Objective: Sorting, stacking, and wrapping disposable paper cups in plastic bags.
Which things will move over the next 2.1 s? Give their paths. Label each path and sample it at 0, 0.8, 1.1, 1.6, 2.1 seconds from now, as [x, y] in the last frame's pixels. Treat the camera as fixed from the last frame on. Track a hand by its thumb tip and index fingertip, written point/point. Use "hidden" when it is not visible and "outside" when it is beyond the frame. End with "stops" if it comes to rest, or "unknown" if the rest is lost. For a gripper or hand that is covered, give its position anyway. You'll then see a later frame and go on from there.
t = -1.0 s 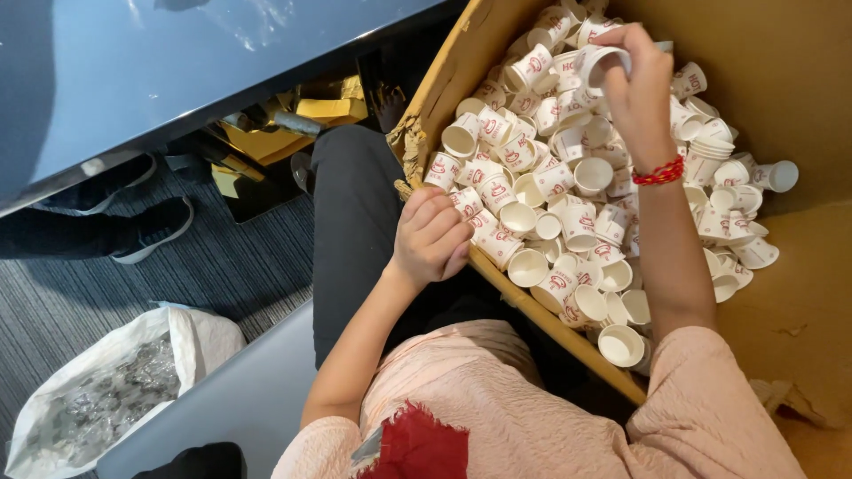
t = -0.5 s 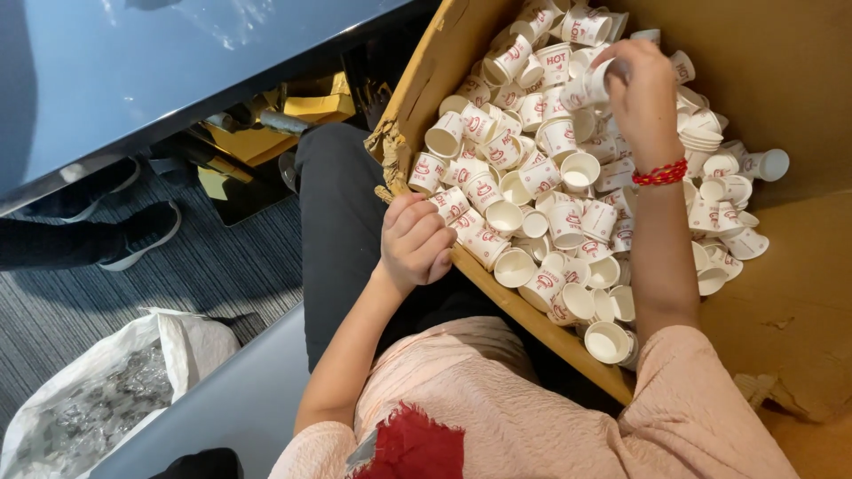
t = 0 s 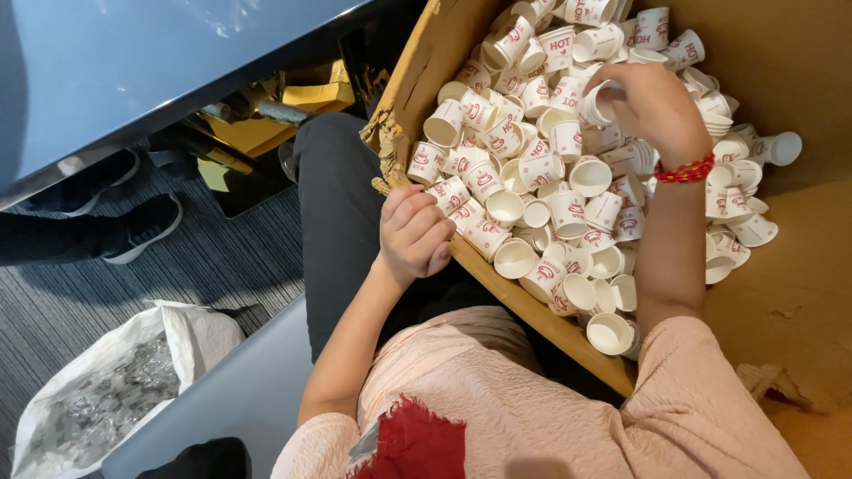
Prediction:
stack of white paper cups with red print: [599, 104] [621, 133] [628, 135] [617, 145] [675, 78]
left hand: [455, 237]/[450, 224] [449, 242]/[448, 225] [445, 244]/[445, 224] [441, 244]/[444, 226] [438, 246]/[441, 228]
right hand: [609, 99]/[595, 84] [633, 127]/[646, 110] [667, 126]/[675, 115] [648, 137]/[640, 112] [697, 83]/[717, 58]

